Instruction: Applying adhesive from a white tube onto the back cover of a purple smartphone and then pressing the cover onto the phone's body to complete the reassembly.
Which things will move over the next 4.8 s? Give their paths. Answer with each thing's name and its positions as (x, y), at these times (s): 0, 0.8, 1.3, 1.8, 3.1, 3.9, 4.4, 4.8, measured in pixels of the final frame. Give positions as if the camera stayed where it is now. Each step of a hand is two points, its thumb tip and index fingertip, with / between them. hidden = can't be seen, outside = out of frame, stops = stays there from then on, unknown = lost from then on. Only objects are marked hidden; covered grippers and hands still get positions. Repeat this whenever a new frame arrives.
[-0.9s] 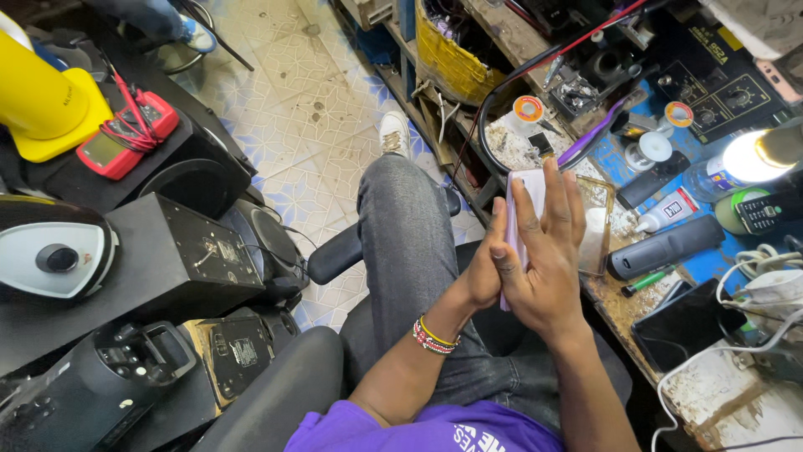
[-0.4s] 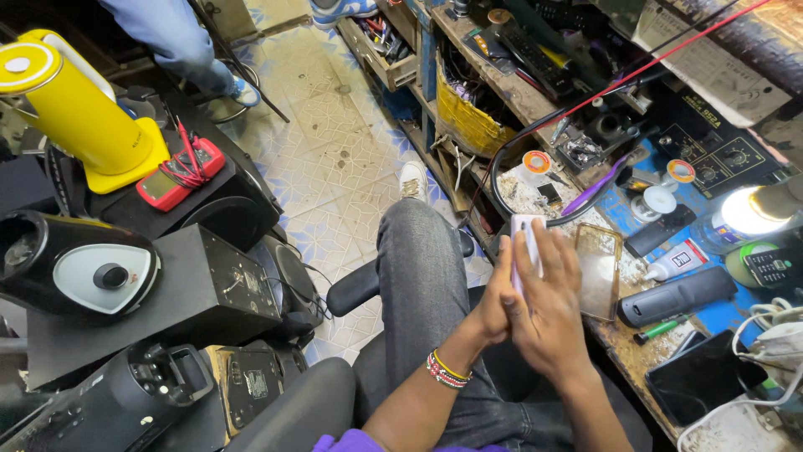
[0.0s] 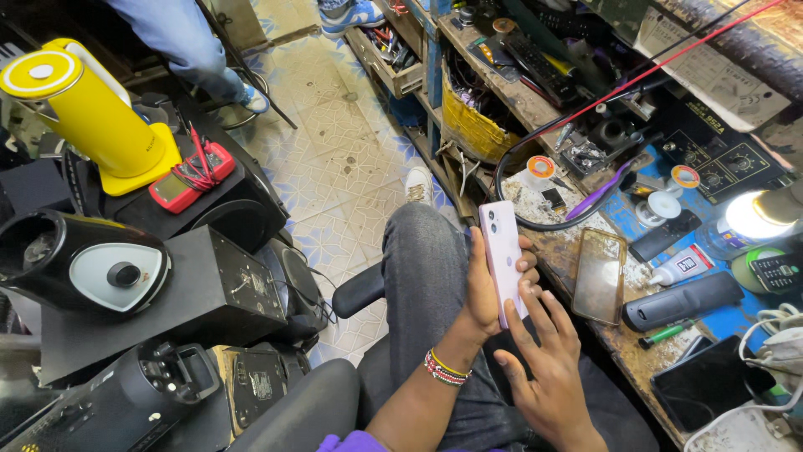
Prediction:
light purple smartphone: (504, 264) (515, 266) (529, 284) (536, 287) (500, 308) (542, 298) (550, 312) (559, 321)
left hand: (473, 236)/(527, 252) (523, 271)/(536, 263) (531, 270)/(547, 249) (534, 267)/(550, 248) (478, 238)/(551, 269) (496, 245)/(587, 279) (521, 262)/(598, 292) (533, 267)/(606, 299)
right hand: (501, 362)/(506, 314) (509, 334)/(516, 301) (570, 341)/(565, 340) (533, 342)/(517, 353) (523, 385)/(491, 379) (575, 342)/(525, 357) (566, 343)/(554, 368) (562, 336)/(550, 347)

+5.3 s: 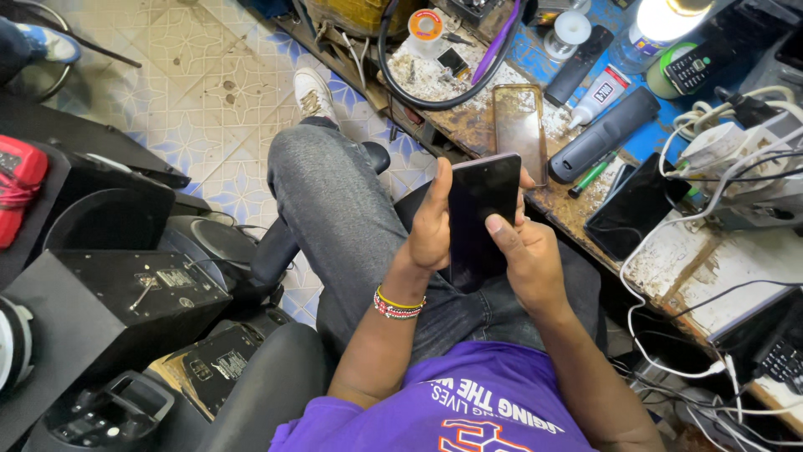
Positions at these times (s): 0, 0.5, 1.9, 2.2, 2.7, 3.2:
light purple smartphone: (483, 220) (488, 215) (440, 209) (448, 204) (481, 206) (324, 230)
left hand: (442, 168)/(533, 185) (450, 175)/(536, 189) (365, 149)/(464, 156) (369, 154)/(468, 149) (429, 153)/(438, 188) (408, 119)/(418, 173)
right hand: (497, 230)/(496, 262) (494, 216)/(489, 249) (468, 261)/(451, 252) (483, 244)/(462, 259) (470, 252)/(452, 254) (327, 303)/(398, 142)

